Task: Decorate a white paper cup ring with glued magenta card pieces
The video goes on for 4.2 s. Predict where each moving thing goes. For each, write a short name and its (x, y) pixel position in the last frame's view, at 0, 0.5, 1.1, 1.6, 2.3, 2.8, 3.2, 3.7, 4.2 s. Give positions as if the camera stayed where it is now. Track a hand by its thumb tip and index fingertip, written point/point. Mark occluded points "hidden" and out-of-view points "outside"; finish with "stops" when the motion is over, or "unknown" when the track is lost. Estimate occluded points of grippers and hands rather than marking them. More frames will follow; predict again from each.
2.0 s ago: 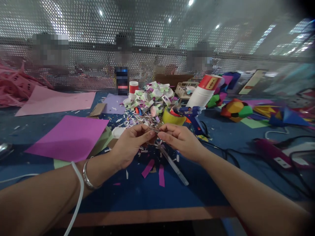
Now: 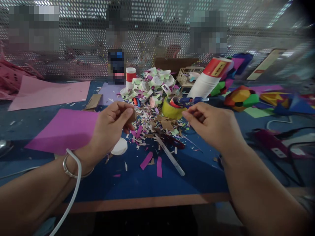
blue hot glue gun: (190, 102) (190, 102) (195, 103) (197, 102) (181, 114) (181, 114) (179, 116) stops
small brown cardboard disc: (131, 119) (139, 123) (143, 128) (139, 123) (142, 125) (141, 126) (140, 125) stops
left hand: (135, 110)/(134, 111) (143, 125)/(141, 117) (145, 130)/(146, 120) (144, 129)/(144, 115) (144, 132)/(147, 115) (147, 132)/(146, 118) (147, 132)/(141, 122) (145, 131)/(141, 119) (145, 130)/(141, 119)
right hand: (184, 114)/(188, 116) (191, 108)/(202, 112) (189, 110)/(194, 106) (187, 113)/(195, 116) (181, 124)/(190, 128) (180, 124)/(190, 129) (180, 126)/(190, 131) (180, 125)/(187, 129) (180, 124)/(190, 132)

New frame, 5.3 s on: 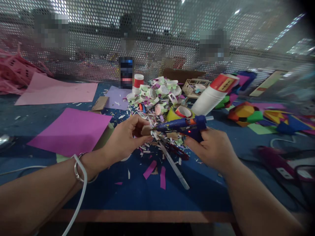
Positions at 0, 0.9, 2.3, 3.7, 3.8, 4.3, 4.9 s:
blue hot glue gun: (188, 127) (210, 113) (199, 119) stops
small brown cardboard disc: (146, 130) (144, 127) (145, 128) (144, 126) (145, 127) (149, 134) (152, 136)
magenta card strip: (150, 170) (150, 170) (150, 170) (151, 173) (151, 167) (155, 139) (157, 141)
left hand: (151, 138)/(148, 127) (151, 133)/(148, 120) (151, 136)/(147, 122) (150, 133)/(146, 120) (150, 135)/(147, 121) (155, 144)/(152, 130) (156, 140)/(155, 133)
right hand: (187, 134)/(199, 144) (200, 122)/(213, 124) (154, 168)/(155, 168) (153, 170)/(153, 170) (154, 168)/(153, 169) (157, 140)/(161, 140) (157, 141)/(160, 141)

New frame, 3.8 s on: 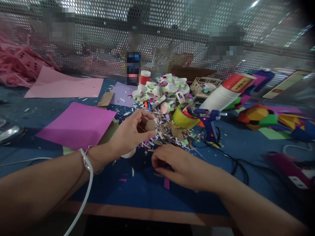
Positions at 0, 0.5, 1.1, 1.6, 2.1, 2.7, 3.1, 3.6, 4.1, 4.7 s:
small brown cardboard disc: (151, 125) (155, 133) (158, 135) (157, 136) (158, 136) (157, 136) (158, 137) (160, 141) (157, 140) (155, 142)
magenta card strip: (155, 166) (160, 138) (163, 140) (161, 140) (161, 139) (161, 139) (165, 129) (166, 129) (164, 129) (164, 132)
white paper cup ring: (128, 152) (128, 152) (128, 152) (128, 152) (128, 152) (128, 152) (128, 152) (128, 152) (128, 152) (137, 151)
left hand: (156, 134)/(153, 120) (160, 144)/(158, 129) (162, 139)/(161, 133) (161, 138)/(160, 133) (162, 139)/(161, 134) (162, 140)/(161, 131) (161, 134)/(155, 130) (164, 138)/(157, 133) (131, 158)/(134, 138) (149, 148)/(145, 134)
right hand: (158, 168)/(157, 168) (164, 139)/(167, 139) (163, 141)/(166, 140) (161, 143)/(166, 141) (159, 143)/(164, 139) (160, 142)/(163, 139) (166, 135)/(167, 131) (160, 139)/(165, 138) (161, 137)/(165, 139) (159, 141)/(163, 142)

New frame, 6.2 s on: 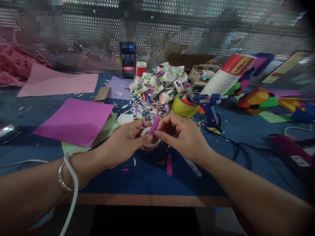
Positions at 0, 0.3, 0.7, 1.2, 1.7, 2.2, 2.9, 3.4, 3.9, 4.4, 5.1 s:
blue hot glue gun: (208, 106) (208, 106) (208, 106) (208, 106) (208, 106) (208, 106) (208, 106) (208, 106) (208, 106) (208, 106) (218, 97)
small brown cardboard disc: (150, 136) (149, 137) (148, 132) (147, 126) (146, 120) (145, 116) (145, 117) (146, 118) (146, 117) (143, 116) (143, 114)
magenta card strip: (155, 125) (155, 126) (157, 130) (157, 131) (139, 111) (135, 108) (136, 108) (138, 110) (136, 108) (134, 108) (132, 107)
white paper cup ring: (150, 137) (151, 139) (151, 143) (146, 148) stops
left hand: (159, 136)/(155, 131) (161, 144)/(156, 135) (158, 144)/(154, 141) (154, 144)/(148, 143) (147, 120)/(143, 121) (145, 116)/(142, 117) (145, 115)/(142, 116) (147, 118)/(143, 118) (146, 115)/(142, 117) (144, 115)/(139, 117) (142, 114)/(142, 115)
right hand: (153, 135)/(160, 132) (154, 134)/(160, 132) (154, 136)/(160, 135) (154, 134)/(160, 135) (159, 128)/(161, 131) (151, 130)/(149, 129) (151, 128)/(151, 129) (161, 130)/(159, 130) (211, 93)/(212, 90) (203, 98)/(214, 91) (202, 105)/(216, 113)

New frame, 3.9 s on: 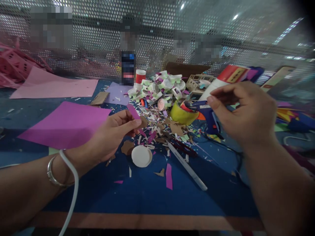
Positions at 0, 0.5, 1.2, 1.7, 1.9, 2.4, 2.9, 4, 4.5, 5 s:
blue hot glue gun: (206, 113) (206, 113) (217, 105) (203, 119) (192, 127) (194, 127) (195, 130) (187, 135) (187, 137) (187, 138)
magenta card strip: (134, 113) (132, 112) (129, 111) (129, 112) (131, 114) (127, 117) (123, 120) (130, 117) stops
left hand: (143, 120)/(140, 123) (141, 119)/(137, 122) (139, 118)/(139, 120) (140, 117)/(139, 118) (141, 118)/(140, 120) (136, 121)/(136, 118) (142, 124)/(136, 116) (146, 124)/(145, 124) stops
right hand: (210, 99)/(211, 96) (202, 105)/(212, 98) (201, 112)/(215, 120) (184, 124)/(185, 118) (175, 133)/(176, 127) (175, 131)/(176, 126) (175, 134)/(179, 131) (169, 139)/(180, 142) (170, 139)/(177, 141) (170, 140)/(175, 142)

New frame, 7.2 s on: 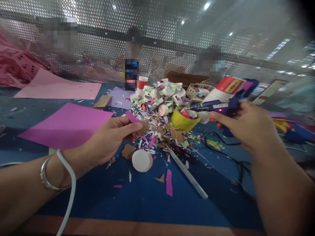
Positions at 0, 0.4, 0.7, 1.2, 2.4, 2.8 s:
blue hot glue gun: (221, 110) (210, 119) (200, 125) stops
small brown cardboard disc: (143, 128) (142, 125) (139, 120) (137, 118) (138, 119) (142, 121)
magenta card strip: (132, 118) (131, 116) (127, 114) (126, 113) (128, 112) (132, 115)
small magenta card piece: (144, 139) (144, 139) (144, 139) (141, 137) (144, 126) (145, 126)
left hand: (145, 124)/(144, 129) (143, 120)/(142, 127) (138, 117)/(137, 124) (137, 115)/(136, 121) (139, 116)/(139, 121) (144, 121)/(145, 122)
right hand: (210, 115)/(222, 114) (206, 114)/(220, 100) (183, 123)/(183, 119) (142, 136)/(144, 135) (149, 127)/(152, 130) (148, 126)/(151, 129)

